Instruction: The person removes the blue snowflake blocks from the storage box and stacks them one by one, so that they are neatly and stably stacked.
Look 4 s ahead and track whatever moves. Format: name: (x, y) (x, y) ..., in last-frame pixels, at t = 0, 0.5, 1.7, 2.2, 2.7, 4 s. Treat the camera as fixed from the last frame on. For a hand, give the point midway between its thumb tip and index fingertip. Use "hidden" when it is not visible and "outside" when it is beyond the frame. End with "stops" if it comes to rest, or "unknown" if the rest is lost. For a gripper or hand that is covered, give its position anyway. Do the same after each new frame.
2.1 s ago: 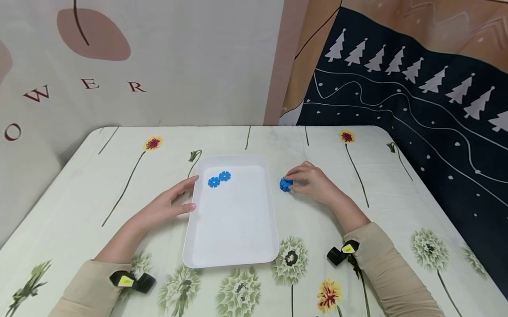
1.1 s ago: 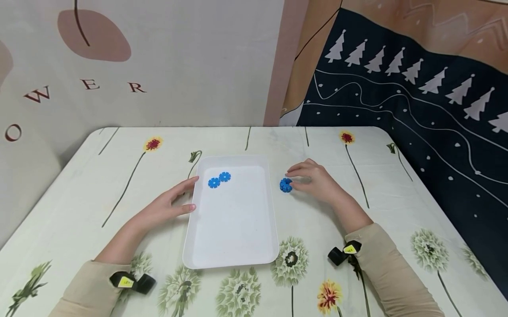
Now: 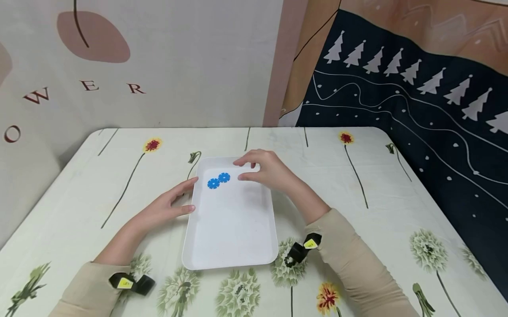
blue snowflake block: (224, 178) (224, 178) (221, 179) (220, 180) (223, 179) (239, 178)
blue snowflake block: (213, 184) (213, 184) (213, 184) (213, 186) (215, 183) (228, 177)
right hand: (229, 171) (211, 172) (203, 186) (203, 188) (205, 185) (231, 180)

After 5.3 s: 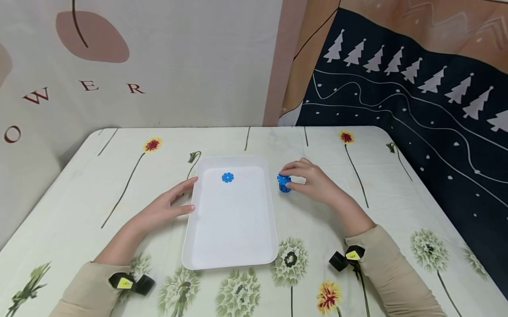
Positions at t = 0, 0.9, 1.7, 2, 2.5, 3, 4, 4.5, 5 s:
right hand: (276, 180) (279, 182) (278, 183) (278, 184) (278, 184) (279, 180) (239, 177) (225, 177) (221, 177)

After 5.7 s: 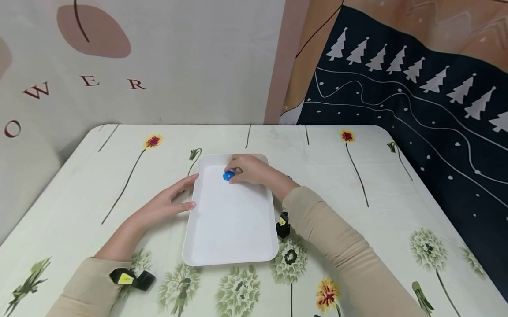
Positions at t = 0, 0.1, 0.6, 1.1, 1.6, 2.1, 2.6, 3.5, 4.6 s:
blue snowflake block: (229, 175) (228, 175) (231, 175) (235, 168) (248, 165) (266, 171) (282, 174) (287, 178) (287, 181)
right hand: (219, 178) (219, 178) (221, 177) (225, 170) (239, 167) (257, 172) (273, 175) (281, 179) (281, 181)

